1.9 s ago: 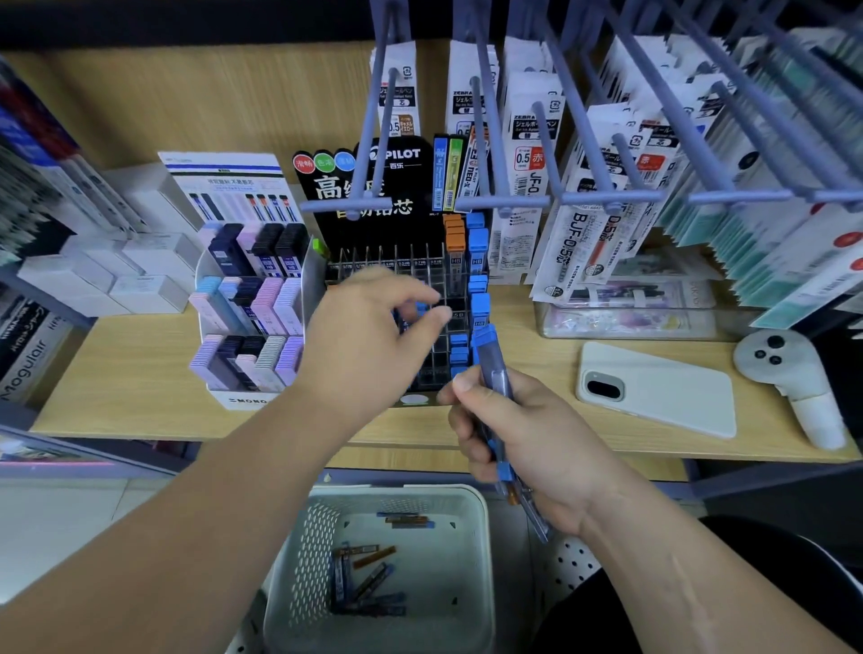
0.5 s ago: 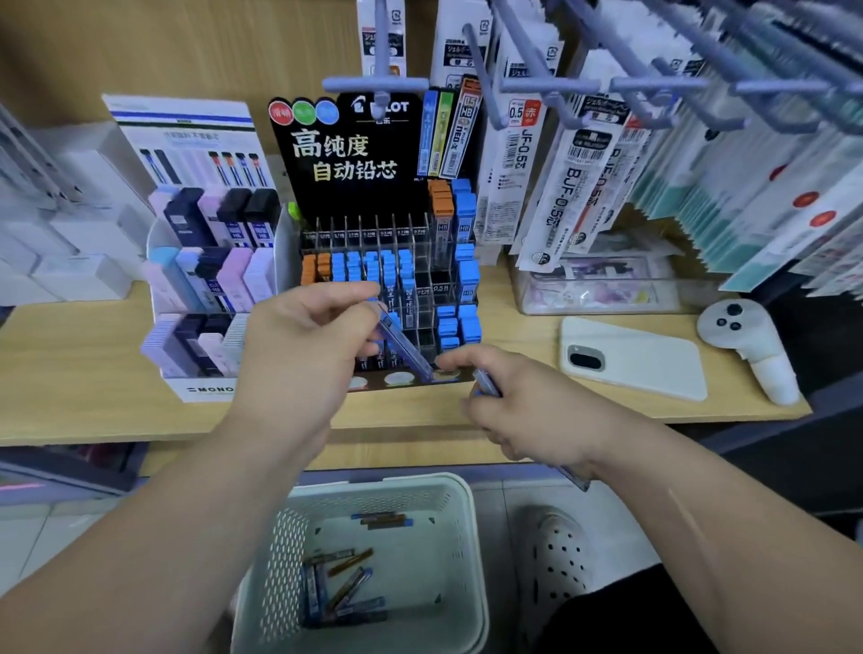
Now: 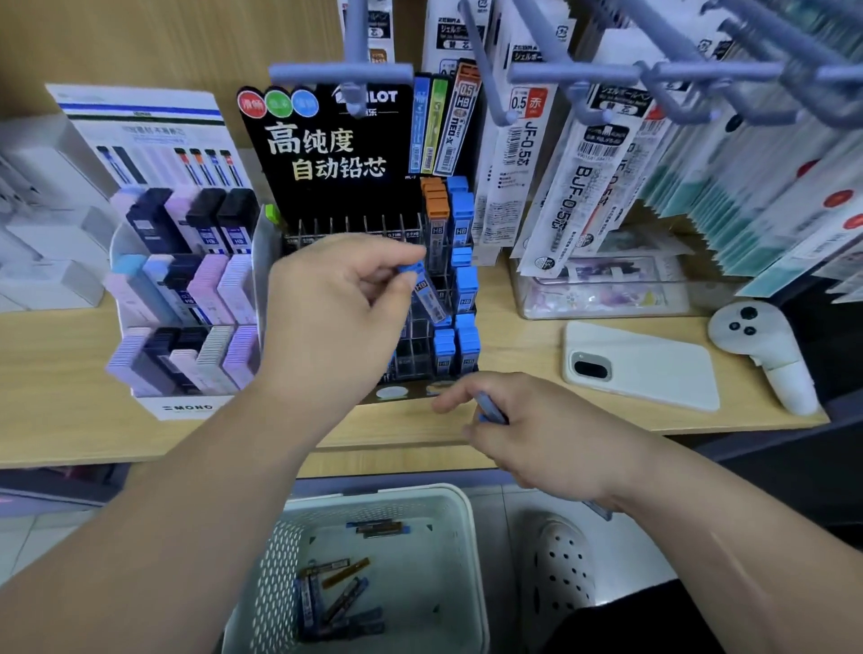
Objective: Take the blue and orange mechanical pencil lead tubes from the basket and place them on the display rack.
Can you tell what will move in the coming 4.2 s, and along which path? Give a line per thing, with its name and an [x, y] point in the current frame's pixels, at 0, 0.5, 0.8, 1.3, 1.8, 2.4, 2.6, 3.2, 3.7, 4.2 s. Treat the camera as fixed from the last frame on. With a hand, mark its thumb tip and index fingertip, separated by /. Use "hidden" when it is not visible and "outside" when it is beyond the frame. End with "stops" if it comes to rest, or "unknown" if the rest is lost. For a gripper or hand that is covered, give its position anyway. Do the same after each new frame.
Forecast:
bunch of blue and orange lead tubes: [526, 445] [544, 438] [536, 442] [542, 444] [517, 424] [409, 433] [419, 439] [469, 435] [537, 433] [544, 435]
blue-capped lead tube: [427, 294] [442, 302] [452, 315] hidden hidden hidden hidden hidden hidden hidden
blue-capped lead tube: hidden hidden hidden hidden hidden hidden hidden [383, 406] [392, 327] [403, 328]
left hand: [405, 270]/[422, 243] [426, 275]/[448, 258] [434, 302]/[449, 305] [430, 318]/[439, 333] [455, 330]/[467, 347] [367, 397]/[359, 399] [331, 408]/[323, 408] [385, 407]/[398, 346] [389, 303]/[388, 291] [405, 315]/[410, 310]
right hand: [465, 421]/[432, 407] [484, 415]/[452, 407] [478, 416]/[445, 407] [481, 417]/[450, 408] [422, 411]/[447, 374] [304, 482]/[356, 415] [313, 440]/[360, 411] [383, 377]/[394, 385] [461, 369]/[461, 377] [460, 379]/[465, 385]

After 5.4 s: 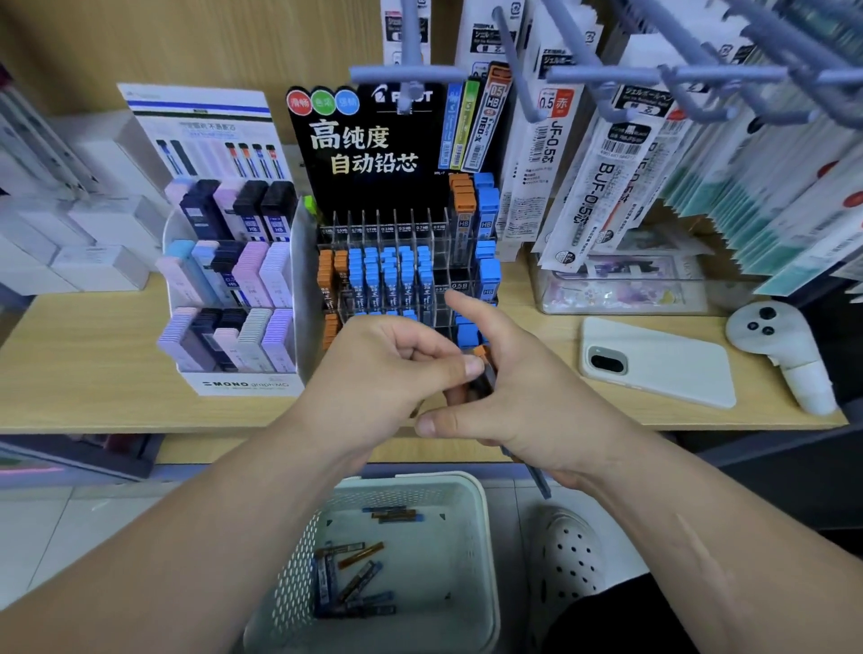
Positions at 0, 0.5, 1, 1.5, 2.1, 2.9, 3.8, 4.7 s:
bunch of blue and orange lead tubes: [502, 411] [521, 429] [525, 441] [544, 428] [556, 423] [503, 354] [500, 332] [471, 297]
blue-capped lead tube: hidden [455, 367] [426, 328] [427, 322] [430, 318] hidden hidden hidden
blue-capped lead tube: hidden hidden hidden hidden hidden [508, 366] [449, 352] [436, 317]
left hand: [473, 363]/[466, 369] [431, 348]/[441, 348] [394, 292]/[402, 291] [427, 305]/[437, 297] [427, 308]/[427, 319] [501, 407]/[490, 378] [446, 373]/[461, 304] [360, 377]/[345, 322]
right hand: [417, 435]/[439, 291] [425, 403]/[426, 370] [437, 386]/[431, 383] [462, 364]/[456, 359] [476, 363]/[469, 355] [513, 288]/[503, 270] [452, 323]/[458, 336] [437, 305]/[441, 307]

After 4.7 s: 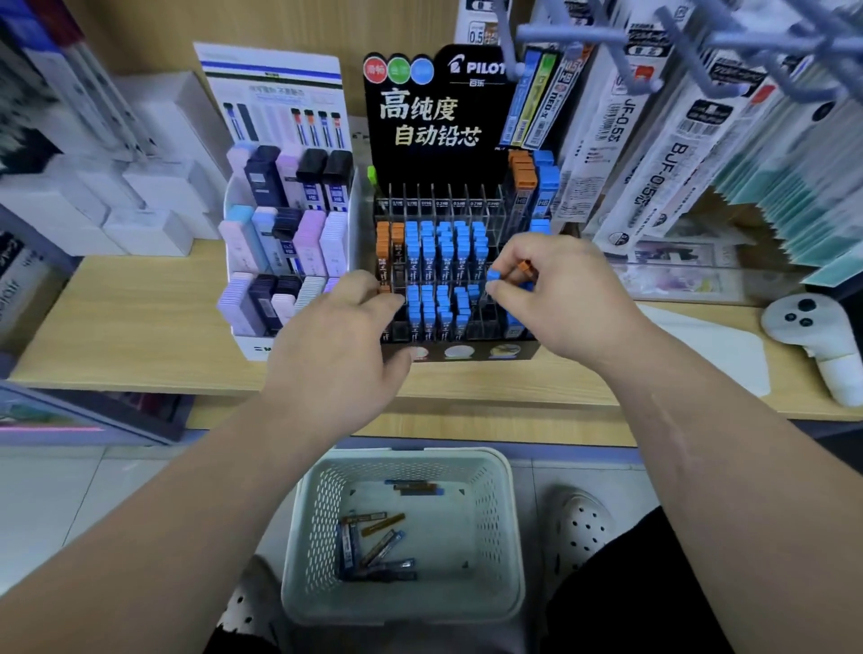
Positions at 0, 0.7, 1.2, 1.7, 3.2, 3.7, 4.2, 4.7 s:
bunch of blue and orange lead tubes: [526, 274] [514, 273] [509, 278] [492, 317] hidden hidden hidden hidden
slim orange lead tube: hidden hidden hidden [477, 316] [392, 242] [398, 236] hidden hidden
wide orange-capped lead tube: hidden hidden hidden [498, 321] [479, 318] [503, 307] [528, 296] [499, 269]
left hand: [414, 347]/[398, 293] [404, 340]/[396, 278] [408, 340]/[397, 282] [473, 340]/[477, 354] [380, 219]/[386, 210] [394, 248]/[398, 235] [437, 221]/[434, 196] [480, 286]/[494, 285]
right hand: [491, 280]/[496, 282] [485, 278]/[490, 276] [483, 291]/[487, 276] [480, 234]/[453, 213] [445, 307]/[452, 323] [513, 268]/[479, 280] [552, 221]/[517, 249] [527, 235]/[517, 235]

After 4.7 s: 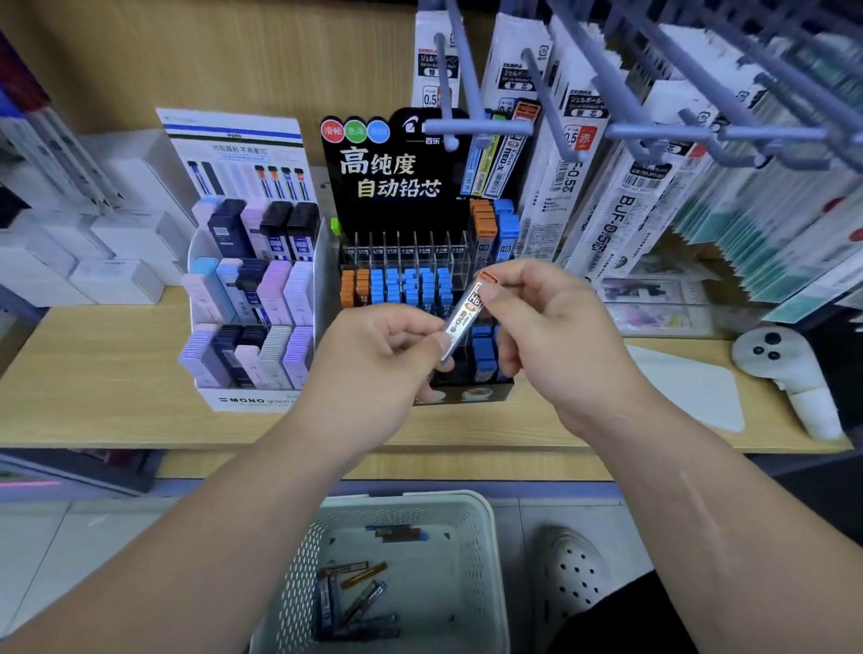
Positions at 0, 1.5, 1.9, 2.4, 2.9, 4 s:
wide orange-capped lead tube: [465, 314] [482, 277] [478, 282] [481, 291] hidden hidden
left hand: [441, 335]/[455, 335] [397, 359]/[345, 278] [363, 352]/[312, 275] [229, 509]/[217, 493] [270, 563]/[278, 569] [271, 562]/[285, 560]
right hand: [485, 284]/[476, 285] [493, 261]/[486, 261] [481, 251]/[478, 253] [409, 578]/[403, 552] [388, 563]/[398, 520] [394, 558]/[392, 516]

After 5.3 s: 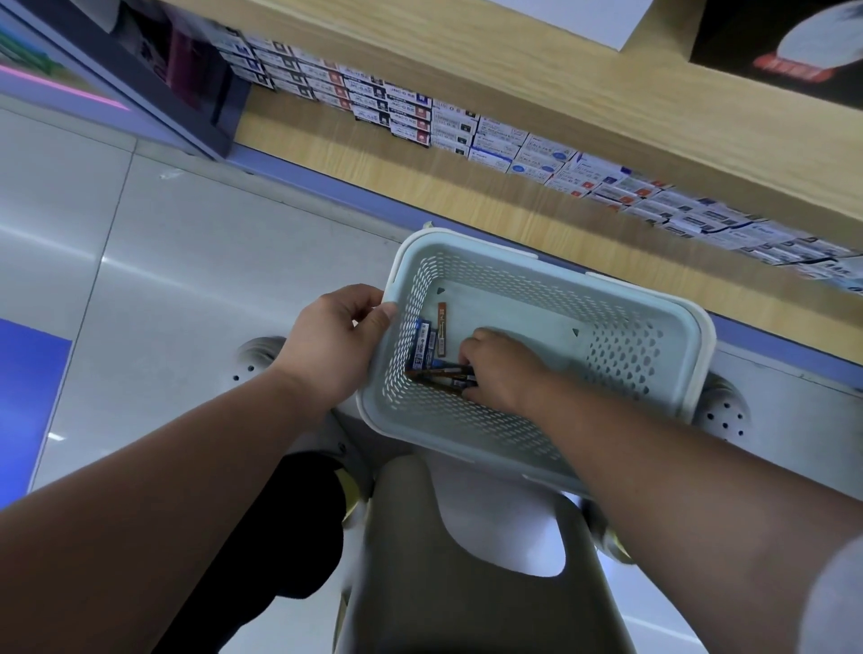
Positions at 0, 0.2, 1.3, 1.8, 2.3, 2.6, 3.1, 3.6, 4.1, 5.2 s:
pale green plastic basket: [535, 364] [534, 365] [529, 369] [537, 362] [549, 352] [548, 353] [549, 354] [548, 358] [552, 356] [556, 354]
handful of orange and blue lead tubes: [452, 373] [453, 373] [428, 379] [446, 361] [452, 323] [450, 319] [442, 317] stops
left hand: [388, 301]/[394, 322] [389, 299]/[394, 323] [386, 297]/[386, 322] [389, 303]/[386, 329] [395, 311]/[386, 336] [394, 311]/[391, 333] [397, 310]/[393, 330] [397, 309]/[393, 329] [400, 310]/[396, 330] [404, 315]/[402, 331]
right hand: [464, 392]/[464, 362] [451, 391]/[459, 363] [430, 388]/[442, 387] [451, 376]/[454, 378] [456, 350]/[464, 330] [438, 337]/[459, 331] [422, 343]/[449, 338] [427, 329]/[446, 342] [430, 329]/[446, 342] [442, 312]/[455, 324]

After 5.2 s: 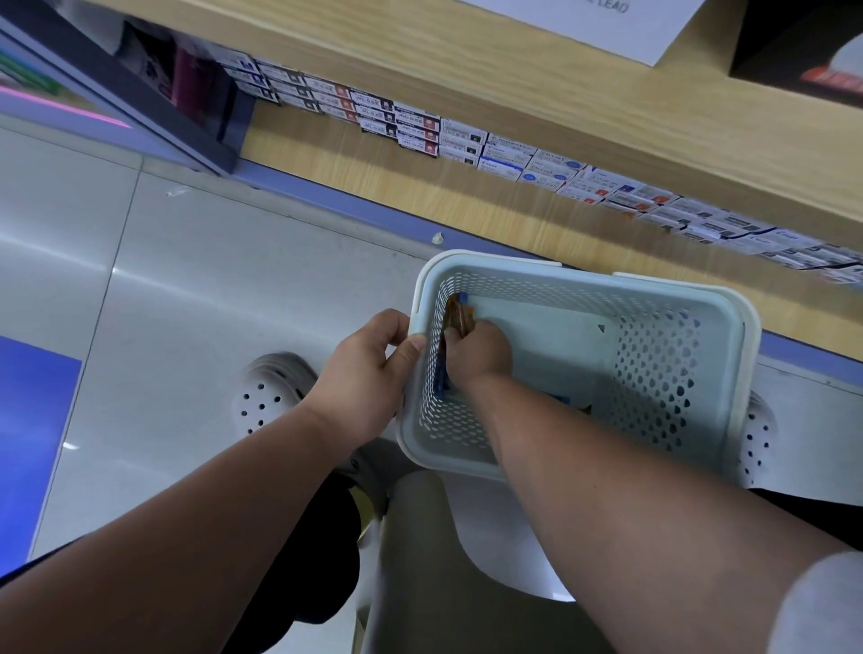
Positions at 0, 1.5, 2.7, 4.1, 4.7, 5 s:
handful of orange and blue lead tubes: [457, 324] [497, 346] [466, 354] [761, 441] stops
small bunch of blue lead tubes: hidden hidden hidden [539, 407] [534, 408] [558, 415]
left hand: [417, 333]/[415, 349] [415, 334]/[413, 353] [415, 333]/[418, 349] [496, 404]/[511, 387] [501, 392]/[504, 389] [558, 397]/[561, 393]
right hand: [453, 324]/[466, 336] [482, 342]/[484, 346] [437, 349]/[446, 364] [729, 440]/[760, 466] [728, 439]/[762, 470] [731, 440]/[771, 474]

